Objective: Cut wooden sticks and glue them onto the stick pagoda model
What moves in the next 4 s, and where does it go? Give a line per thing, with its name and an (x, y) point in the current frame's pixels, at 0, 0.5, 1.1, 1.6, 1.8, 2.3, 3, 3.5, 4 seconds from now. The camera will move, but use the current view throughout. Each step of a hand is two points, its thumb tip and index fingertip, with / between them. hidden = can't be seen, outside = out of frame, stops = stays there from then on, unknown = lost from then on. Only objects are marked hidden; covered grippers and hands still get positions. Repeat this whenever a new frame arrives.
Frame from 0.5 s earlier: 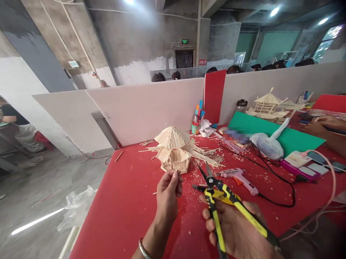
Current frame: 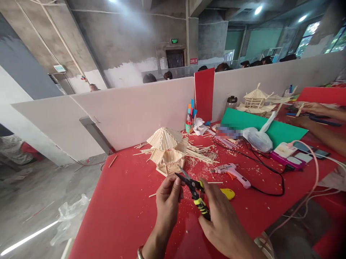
yellow and black snips: (197, 196) (193, 194) (191, 194) (192, 195) (192, 195) (201, 193) (197, 217) stops
short wooden stick piece: (177, 176) (176, 178) (176, 178) (177, 178) (176, 178) (175, 175) (185, 182) stops
left hand: (180, 179)/(182, 183) (182, 180)/(185, 186) (183, 181)/(184, 192) (181, 181)/(181, 194) (180, 181)/(182, 193) (176, 176)/(177, 183) (187, 184)/(187, 191) (188, 183)/(188, 190) (187, 181)/(189, 189)
right hand: (204, 210)/(201, 180) (202, 211)/(197, 180) (199, 209)/(195, 182) (201, 211)/(195, 185) (201, 211)/(194, 185) (212, 212)/(204, 187) (191, 181)/(184, 179) (189, 180)/(184, 183) (189, 180)/(185, 182)

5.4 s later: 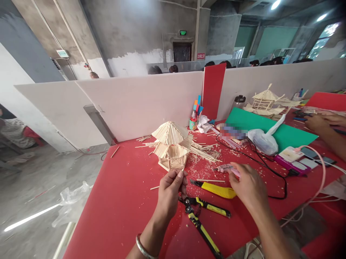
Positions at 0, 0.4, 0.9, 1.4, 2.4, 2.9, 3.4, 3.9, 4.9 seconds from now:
pink hot glue gun: (230, 169) (230, 169) (227, 159) (191, 143) (187, 145) (185, 148) stops
short wooden stick piece: (182, 170) (177, 168) (167, 164) (167, 162) (165, 158) stops
left hand: (184, 172)/(186, 177) (179, 169)/(181, 174) (169, 165)/(172, 171) (169, 162)/(172, 170) (167, 159)/(171, 166) stops
right hand: (230, 172)/(229, 164) (233, 175)/(236, 169) (227, 167)/(229, 168) (193, 149)/(198, 144) (192, 150)/(193, 145) (192, 152)/(191, 148) (191, 152)/(190, 148) (192, 153)/(190, 150) (190, 153)/(192, 151)

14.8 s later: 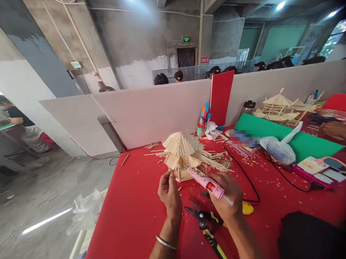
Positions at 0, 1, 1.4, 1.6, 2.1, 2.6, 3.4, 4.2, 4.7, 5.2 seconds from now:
pink hot glue gun: (209, 185) (198, 192) (200, 191) (202, 191) (204, 191) (204, 191) (210, 188) stops
short wooden stick piece: (172, 170) (173, 172) (179, 171) (183, 172) (184, 172) stops
left hand: (173, 173)/(173, 174) (175, 172)/(170, 168) (183, 174)/(181, 170) (185, 175)/(184, 171) (186, 175)/(185, 171) (185, 174)/(185, 172) stops
right hand: (211, 180)/(208, 179) (202, 187)/(199, 182) (202, 188)/(200, 180) (205, 187)/(202, 180) (208, 186)/(203, 181) (209, 187)/(204, 182) (208, 187)/(208, 182) stops

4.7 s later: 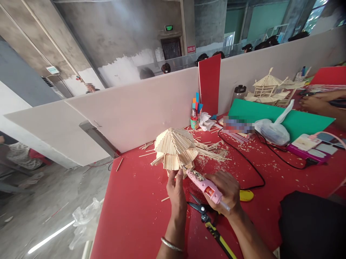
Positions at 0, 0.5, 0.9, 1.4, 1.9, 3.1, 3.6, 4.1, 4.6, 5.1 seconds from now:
pink hot glue gun: (206, 186) (206, 187) (207, 187) (213, 178) (232, 174) (247, 158) (238, 169) (243, 175) stops
thin wooden stick: hidden hidden hidden hidden hidden hidden hidden hidden (212, 156) (189, 167)
left hand: (180, 170)/(183, 171) (180, 170)/(183, 169) (180, 170)/(183, 168) (170, 172)/(173, 173) (180, 172)/(182, 175) (199, 183)/(203, 180) (201, 181)/(205, 180) (194, 177)/(197, 174) (191, 175)/(194, 173) (187, 174)/(187, 168)
right hand: (205, 185)/(204, 179) (205, 185)/(204, 179) (206, 185)/(205, 179) (212, 177)/(210, 172) (230, 174)/(232, 175) (245, 163)/(245, 164) (246, 168)/(248, 172) (216, 157)/(214, 159) (217, 158)/(215, 159) (194, 166)/(190, 166)

